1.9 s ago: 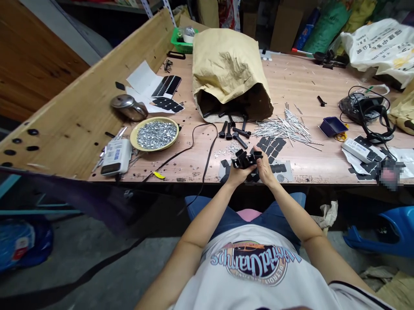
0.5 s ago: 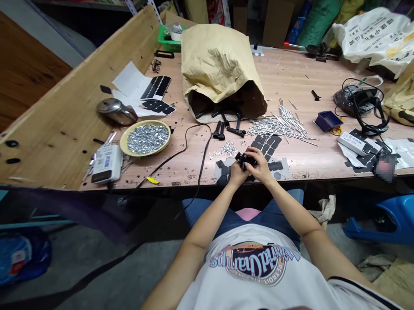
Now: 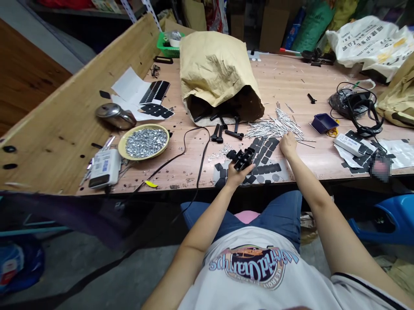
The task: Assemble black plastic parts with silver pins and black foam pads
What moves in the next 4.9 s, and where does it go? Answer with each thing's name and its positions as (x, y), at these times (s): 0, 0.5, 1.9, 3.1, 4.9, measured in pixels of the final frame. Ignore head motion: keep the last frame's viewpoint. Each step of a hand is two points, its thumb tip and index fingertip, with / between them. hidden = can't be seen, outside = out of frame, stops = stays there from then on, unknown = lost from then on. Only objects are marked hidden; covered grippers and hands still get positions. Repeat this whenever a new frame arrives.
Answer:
bunch of black plastic parts: (242, 159) (243, 170) (242, 172) (246, 172) (243, 168)
right hand: (281, 131)/(281, 138) (263, 156)/(264, 143) (277, 136)/(272, 135) (268, 172)/(265, 176) (269, 150)/(271, 140)

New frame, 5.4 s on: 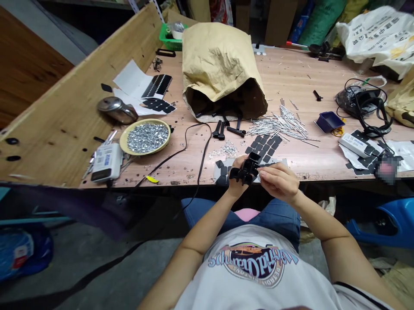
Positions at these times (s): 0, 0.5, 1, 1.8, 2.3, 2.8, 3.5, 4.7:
bunch of black plastic parts: (246, 170) (248, 169) (240, 163) (246, 164) (243, 163) (246, 163) (258, 164) (261, 169)
left hand: (251, 168)/(250, 157) (252, 167)/(251, 156) (250, 161)/(245, 151) (254, 165)/(251, 155) (253, 163)/(246, 153) (254, 163)/(249, 152) (255, 165)/(256, 154) (261, 168)/(264, 158)
right hand: (258, 178)/(254, 177) (259, 177)/(252, 174) (284, 134)/(286, 142) (253, 183)/(251, 187) (276, 143)/(273, 141) (288, 131)/(287, 136) (257, 184)/(253, 186) (263, 171)/(261, 176)

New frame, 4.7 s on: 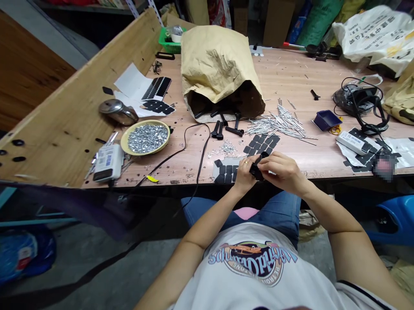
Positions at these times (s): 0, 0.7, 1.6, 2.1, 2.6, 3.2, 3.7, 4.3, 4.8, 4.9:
bunch of black plastic parts: (258, 167) (263, 165) (263, 161) (267, 144) (270, 134) (266, 136) stops
black plastic part with silver pin: hidden hidden hidden hidden hidden hidden hidden (267, 158) (258, 167) (258, 167)
right hand: (260, 168)/(258, 173) (265, 173)/(260, 174) (266, 172)/(260, 167) (278, 140)/(276, 141) (278, 139)/(275, 138) (284, 146)/(280, 153) (284, 141)/(279, 145) (262, 157)/(259, 159) (253, 166)/(251, 168) (253, 166)/(252, 170)

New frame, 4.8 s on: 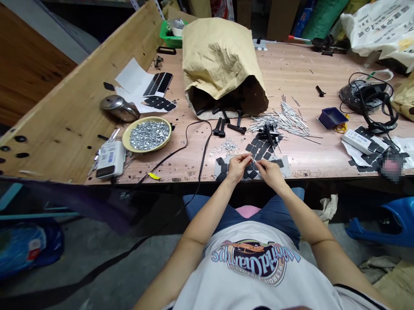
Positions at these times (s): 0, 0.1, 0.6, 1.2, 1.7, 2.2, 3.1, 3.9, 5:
black plastic part with silver pin: (260, 166) (260, 166) (266, 175) (266, 170) (267, 170) (283, 171) (267, 177) hidden hidden
left hand: (253, 157)/(250, 155) (254, 158)/(252, 157) (257, 159)/(257, 157) (259, 155)/(258, 157) (261, 155)/(261, 157) (251, 154)/(250, 154) (243, 151)/(243, 154) (238, 150)/(238, 153) (242, 150)/(240, 153)
right hand: (255, 164)/(253, 166) (255, 165)/(254, 168) (258, 165)/(258, 169) (260, 164)/(259, 170) (261, 164)/(259, 170) (279, 168)/(275, 166) (266, 173)/(261, 172) (334, 188)/(332, 184) (254, 158)/(248, 151)

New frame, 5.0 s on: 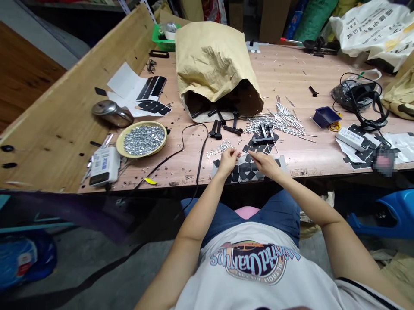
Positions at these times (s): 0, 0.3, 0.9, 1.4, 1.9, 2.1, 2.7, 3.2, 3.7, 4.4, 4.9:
black plastic part with silver pin: (255, 158) (253, 163) (258, 168) (268, 186) (270, 189) (271, 189) (270, 185) (268, 185) (268, 184) (268, 175) (267, 177)
left hand: (239, 151)/(237, 154) (242, 151)/(238, 154) (246, 154)/(240, 151) (249, 161)/(243, 145) (251, 167)/(248, 147) (253, 164)/(248, 146) (252, 159)/(250, 146) (251, 158)/(248, 144) (253, 162)/(248, 145) (252, 159)/(250, 150) (253, 160)/(257, 163)
right hand: (251, 158)/(245, 152) (247, 162)/(242, 158) (248, 163)/(245, 166) (252, 169)/(247, 172) (254, 173)/(248, 176) (254, 172)/(250, 175) (254, 169)/(252, 171) (252, 167)/(251, 170) (254, 169)/(251, 170) stops

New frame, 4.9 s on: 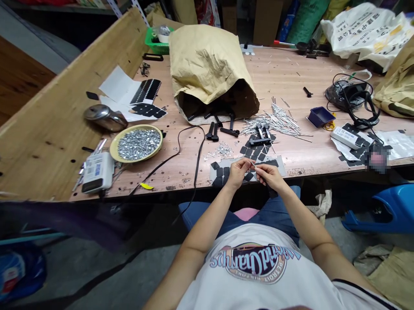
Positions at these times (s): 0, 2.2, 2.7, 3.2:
crumpled open paper sack: (322, 206) (322, 206) (323, 213) (325, 217)
left hand: (251, 162)/(255, 164) (234, 157)/(235, 159) (236, 163)/(236, 165) (251, 174)/(252, 175)
right hand: (254, 168)/(251, 171) (320, 182)/(322, 178) unknown

